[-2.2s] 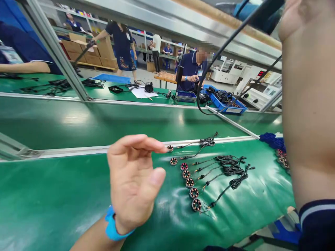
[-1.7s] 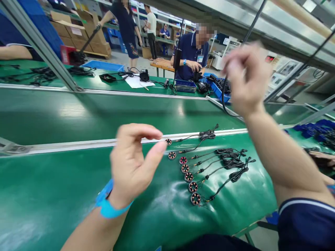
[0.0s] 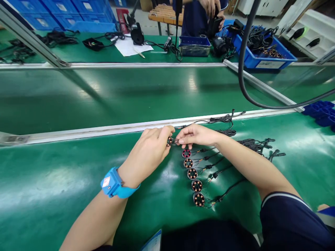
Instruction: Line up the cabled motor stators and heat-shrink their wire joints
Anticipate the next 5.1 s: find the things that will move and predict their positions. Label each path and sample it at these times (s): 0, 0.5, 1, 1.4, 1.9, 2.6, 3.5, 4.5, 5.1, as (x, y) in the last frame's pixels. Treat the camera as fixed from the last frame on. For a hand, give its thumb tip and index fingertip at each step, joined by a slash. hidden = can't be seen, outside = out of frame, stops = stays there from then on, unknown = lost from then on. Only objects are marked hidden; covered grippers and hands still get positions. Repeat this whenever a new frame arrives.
motor stator with black cable: (168, 129) (168, 129) (168, 129) (169, 130) (166, 132) (165, 139) (167, 139) (187, 136) (190, 133)
motor stator with black cable: (171, 141) (174, 144) (168, 148) (168, 150) (168, 150) (168, 150) (170, 146) (185, 144) (183, 141)
left hand: (165, 144)/(173, 135) (171, 147)/(177, 138) (170, 151)/(172, 140) (169, 134)/(167, 131) (162, 135)/(167, 127) (166, 143)/(165, 143) (167, 144)/(164, 141) (183, 142)/(185, 138) (178, 150)/(180, 143)
right hand: (178, 145)/(176, 144) (178, 136)/(181, 139) (181, 137)/(177, 133) (180, 135)/(174, 125) (176, 131)/(173, 131) (185, 133)/(181, 130) (232, 133)/(237, 130) (250, 140)/(252, 135) (249, 136)/(242, 129)

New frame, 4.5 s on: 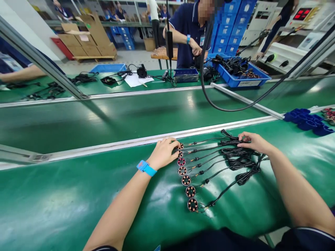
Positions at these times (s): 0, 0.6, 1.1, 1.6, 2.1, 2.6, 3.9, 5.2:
motor stator with black cable: (181, 146) (183, 143) (183, 143) (183, 143) (183, 141) (180, 147) (182, 146) (244, 134)
motor stator with black cable: (180, 154) (179, 151) (180, 154) (180, 153) (178, 152) (179, 153) (182, 152) (240, 139)
bunch of cabled motor stators: (215, 167) (215, 167) (215, 167) (215, 167) (215, 167) (215, 167) (216, 171) (266, 152)
left hand: (178, 152)/(180, 148) (172, 159)/(175, 153) (182, 158)/(184, 152) (182, 158)/(184, 153) (185, 142)/(187, 139) (180, 148)/(181, 145) (185, 159)/(180, 154) (176, 159)/(166, 138)
right hand: (238, 146)/(241, 142) (236, 143)/(231, 137) (236, 142)/(230, 136) (235, 142)/(230, 136) (235, 142)/(230, 137) (236, 143)/(230, 138) (235, 151)/(232, 146) (283, 158)/(291, 144)

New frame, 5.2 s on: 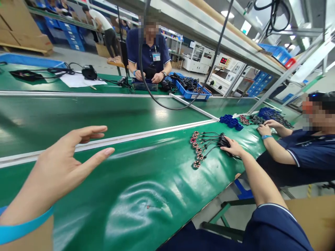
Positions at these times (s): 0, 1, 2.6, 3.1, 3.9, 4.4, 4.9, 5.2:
bunch of cabled motor stators: (210, 145) (233, 137) stops
left hand: (113, 146)/(105, 130) (155, 216)/(156, 199) (159, 214)/(162, 209) (157, 208)/(157, 200) (45, 155)/(15, 146) (50, 149)/(14, 140) (76, 126)/(66, 118) (74, 125)/(67, 121)
right hand: (221, 147)/(224, 137) (197, 130)/(201, 122) (151, 216)/(137, 209) (148, 205)/(138, 198) (151, 187)/(150, 176) (151, 184)/(150, 177) stops

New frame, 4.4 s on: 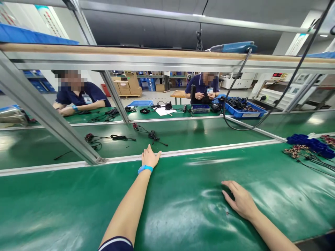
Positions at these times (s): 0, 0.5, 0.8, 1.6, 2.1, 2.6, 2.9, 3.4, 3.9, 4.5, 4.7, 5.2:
red motor stator with black cable: (136, 127) (136, 127) (147, 124) (162, 128) (186, 142) (193, 144) (196, 141) (202, 164) (199, 183) (199, 183) (200, 183) (220, 189)
red motor stator with black cable: (135, 125) (135, 125) (146, 122) (162, 126) (183, 139) (190, 142) (193, 139) (197, 162) (195, 174) stops
left hand: (160, 151)/(149, 145) (167, 139)/(163, 134) (166, 138)/(163, 136) (169, 138)/(167, 136) (196, 156)/(199, 156) (189, 146)/(187, 140) (191, 143)/(188, 139) (191, 166)/(192, 163) (190, 181)/(193, 175) (194, 190)/(195, 186) (200, 189)/(198, 189) (215, 192)/(220, 189)
right hand: (225, 191)/(222, 184) (225, 190)/(221, 183) (224, 190)/(220, 184) (222, 190)/(219, 186) (220, 168)/(216, 166) (216, 157)/(215, 154) (218, 155)/(217, 154) (240, 168)/(235, 163) (245, 168)/(241, 165) (243, 178)/(240, 174) (249, 175)/(245, 172) (254, 177)/(263, 180)

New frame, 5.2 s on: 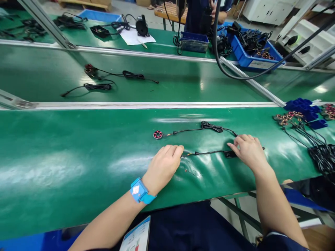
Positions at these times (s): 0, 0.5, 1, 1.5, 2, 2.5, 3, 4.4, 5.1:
red motor stator with black cable: (158, 135) (158, 135) (158, 135) (158, 135) (160, 135) (174, 142) (176, 143) (174, 150) (174, 150)
pair of cabled motor stators: (92, 71) (92, 71) (92, 71) (92, 71) (92, 71) (92, 71) (92, 71) (92, 71) (153, 64)
left hand: (175, 155)/(181, 153) (179, 161)/(180, 153) (182, 161)/(183, 156) (179, 164)/(179, 159) (169, 145)/(167, 140) (177, 146)/(174, 142) (177, 147)/(176, 139) (178, 180)/(175, 184) (183, 178)/(176, 182)
right hand: (227, 142)/(234, 146) (185, 160)/(186, 159) (188, 165)/(187, 158) (191, 160)/(183, 148) (206, 135)/(204, 125) (228, 139)/(228, 131) (183, 141)/(183, 144) (201, 117)/(200, 115) (164, 88)/(168, 86)

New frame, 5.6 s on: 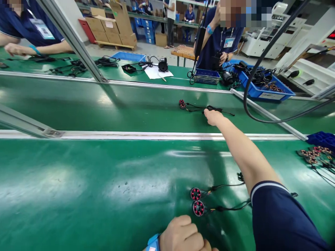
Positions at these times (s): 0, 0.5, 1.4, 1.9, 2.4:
pair of cabled motor stators: (183, 105) (187, 104) (215, 119) (215, 117) (199, 151)
right hand: (207, 122)/(205, 115) (219, 118)/(221, 113) (246, 147)/(242, 140) (209, 121)/(213, 110) (193, 153)/(193, 147)

